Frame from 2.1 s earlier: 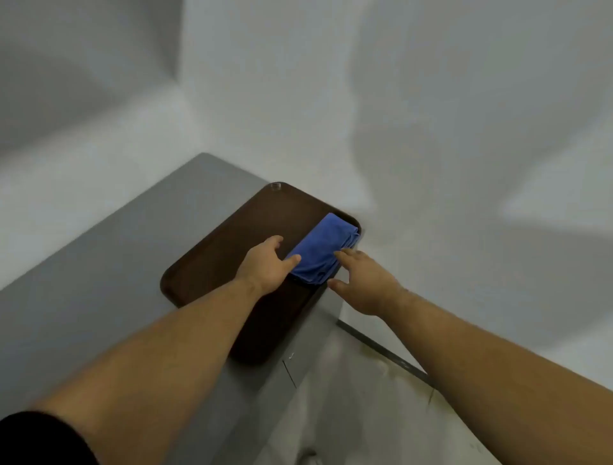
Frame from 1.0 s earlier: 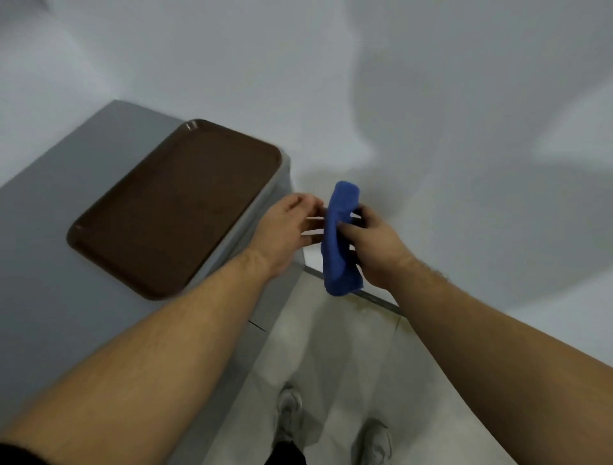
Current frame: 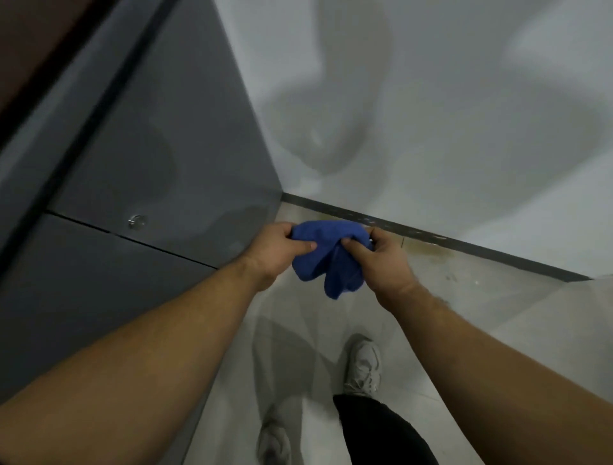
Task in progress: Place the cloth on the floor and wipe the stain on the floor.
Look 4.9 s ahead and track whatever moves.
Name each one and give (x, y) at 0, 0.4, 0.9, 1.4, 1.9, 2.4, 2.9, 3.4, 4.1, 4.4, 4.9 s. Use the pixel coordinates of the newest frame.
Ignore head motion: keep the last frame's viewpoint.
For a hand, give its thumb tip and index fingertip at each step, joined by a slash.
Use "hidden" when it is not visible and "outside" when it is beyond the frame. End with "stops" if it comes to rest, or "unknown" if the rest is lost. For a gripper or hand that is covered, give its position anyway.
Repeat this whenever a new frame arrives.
blue cloth: (331, 255) (348, 264) (354, 264) (346, 250) (347, 249) (326, 239) (330, 243) (325, 232) (332, 232) (342, 233) (330, 209)
left hand: (310, 245)/(307, 235) (337, 245)/(335, 245) (340, 258)/(340, 246) (325, 246)/(326, 238) (307, 242)/(302, 227) (306, 243)/(303, 227) (306, 242)/(303, 226) (306, 244)/(303, 227) (318, 240)/(312, 224) stops
right hand: (346, 238)/(354, 244) (364, 258)/(365, 249) (369, 265)/(371, 251) (361, 250)/(359, 240) (332, 250)/(341, 234) (311, 240)/(316, 224) (317, 244)/(322, 231) (313, 232)/(317, 217) (323, 233)/(323, 220) (337, 231)/(340, 223) (324, 215)/(324, 206)

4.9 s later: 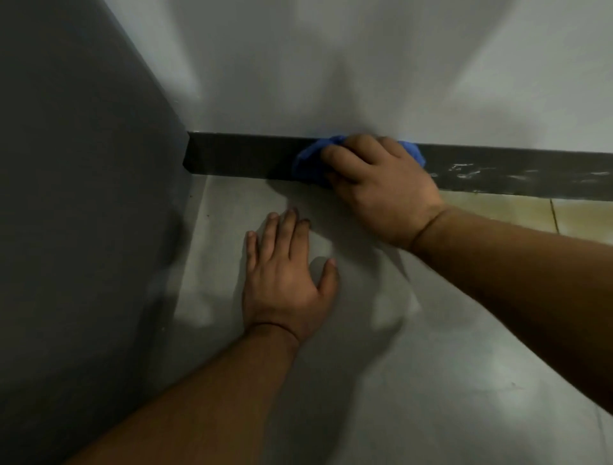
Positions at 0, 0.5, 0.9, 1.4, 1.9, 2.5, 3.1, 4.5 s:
blue cloth: (350, 156) (377, 174) (409, 177) (425, 243) (438, 259) (421, 230) (429, 238) (460, 257)
left hand: (327, 258)/(301, 220) (329, 260)/(301, 219) (329, 259)/(301, 219) (332, 263)/(302, 221) (331, 261)/(301, 221) (328, 262)/(302, 220) (330, 263)/(302, 220) (507, 269)/(469, 214)
right hand: (335, 176)/(326, 154) (373, 192)/(364, 169) (421, 193)/(416, 181) (388, 270)/(378, 236) (400, 270)/(398, 228) (386, 235)/(394, 193) (385, 247)/(395, 200) (551, 301)/(564, 267)

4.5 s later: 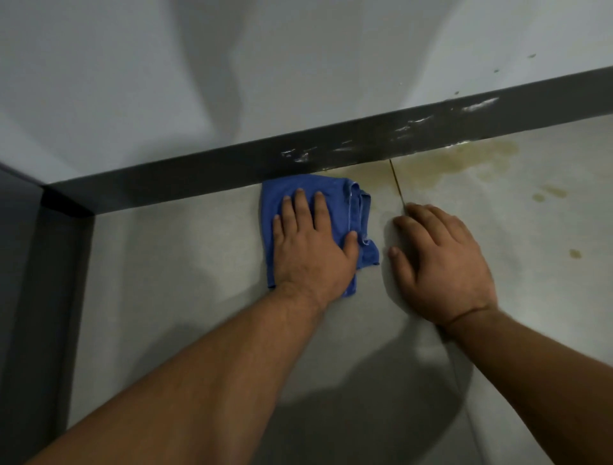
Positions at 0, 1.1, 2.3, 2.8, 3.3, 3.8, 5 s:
blue cloth: (316, 230) (334, 225) (363, 166) (374, 167) (326, 178) (385, 183) (453, 218)
left hand: (354, 230)/(317, 191) (369, 229)/(354, 184) (368, 193)/(351, 155) (385, 195)/(381, 170) (326, 192)/(334, 179) (388, 213)/(393, 180) (457, 225)/(466, 191)
right hand: (392, 248)/(404, 215) (453, 245)/(452, 215) (449, 248)/(454, 216) (448, 249)/(451, 217) (448, 249)/(450, 216) (449, 248)/(450, 216) (485, 246)/(481, 233)

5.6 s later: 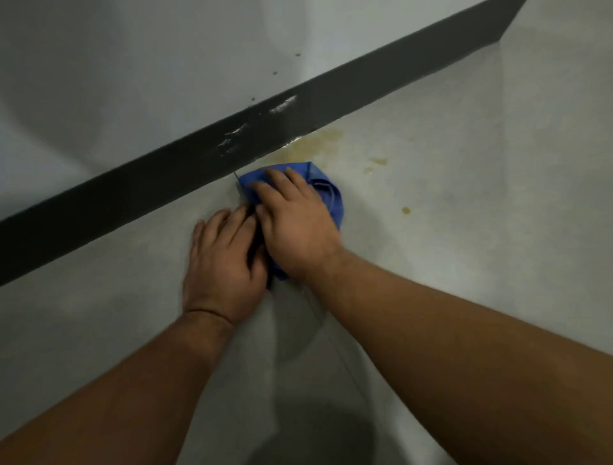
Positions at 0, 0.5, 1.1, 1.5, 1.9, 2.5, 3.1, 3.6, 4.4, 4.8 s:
blue cloth: (294, 211) (388, 232) (392, 197) (345, 213) (323, 174) (316, 172) (269, 185) (332, 160) (212, 159) (276, 156)
left hand: (261, 249)/(256, 216) (273, 252)/(258, 221) (272, 251)/(257, 221) (271, 251)/(252, 217) (269, 248)/(246, 215) (269, 248)/(245, 215) (263, 247)/(242, 214) (265, 245)/(243, 212) (262, 250)/(240, 222) (262, 249)/(241, 217)
right hand: (261, 206)/(261, 182) (365, 234)/(369, 201) (359, 186)/(376, 154) (332, 213)/(326, 183) (293, 168)/(298, 138) (287, 165)/(298, 140) (251, 192)/(239, 170) (314, 150)/(317, 135) (215, 174)/(206, 166) (285, 140)/(285, 136)

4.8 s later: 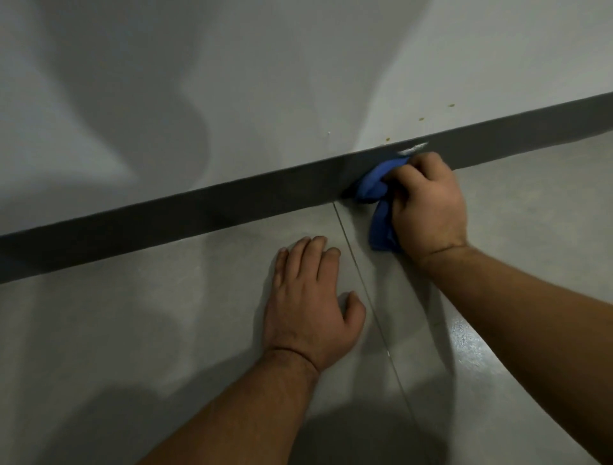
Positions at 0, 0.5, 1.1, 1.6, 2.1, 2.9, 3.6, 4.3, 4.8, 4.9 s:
blue cloth: (384, 197) (417, 193) (368, 182) (347, 182) (444, 208) (430, 225) (429, 225) (351, 250) (348, 243) (348, 241)
left hand: (353, 293)/(334, 251) (351, 294)/(332, 254) (353, 295)/(330, 256) (357, 290)/(337, 249) (347, 297)/(332, 256) (343, 296)/(329, 253) (343, 296)/(329, 251) (353, 283)/(326, 245) (396, 251)/(365, 220) (402, 241)/(377, 197)
right hand: (400, 183)/(399, 179) (448, 164)/(444, 158) (384, 171)/(375, 158) (364, 178)/(356, 162) (468, 180)/(453, 174) (382, 209)/(419, 176) (386, 210)/(416, 181) (437, 233)/(436, 213) (428, 245)/(431, 226) (429, 244)/(431, 225)

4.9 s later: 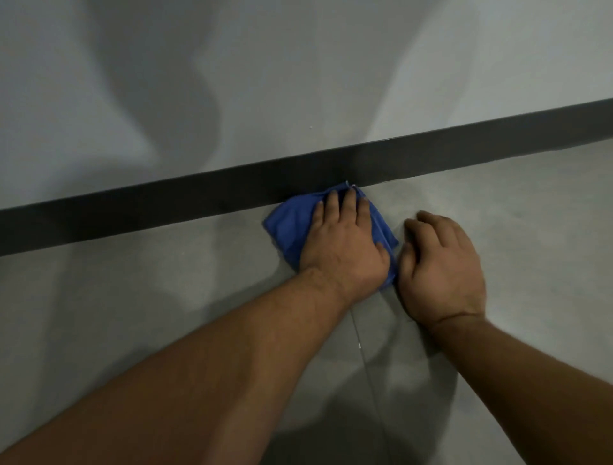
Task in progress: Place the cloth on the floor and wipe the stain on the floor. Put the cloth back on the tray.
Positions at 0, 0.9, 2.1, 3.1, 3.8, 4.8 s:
blue cloth: (331, 235) (221, 259) (184, 259) (212, 262) (274, 284) hidden
left hand: (382, 238)/(362, 193) (258, 258)/(246, 216) (213, 246)/(184, 222) (165, 351)/(142, 315) (164, 354)/(141, 317) unknown
right hand: (410, 242)/(414, 224) (287, 271)/(290, 248) (271, 276)/(280, 253) (176, 277)/(182, 243) (273, 263)/(273, 250) unknown

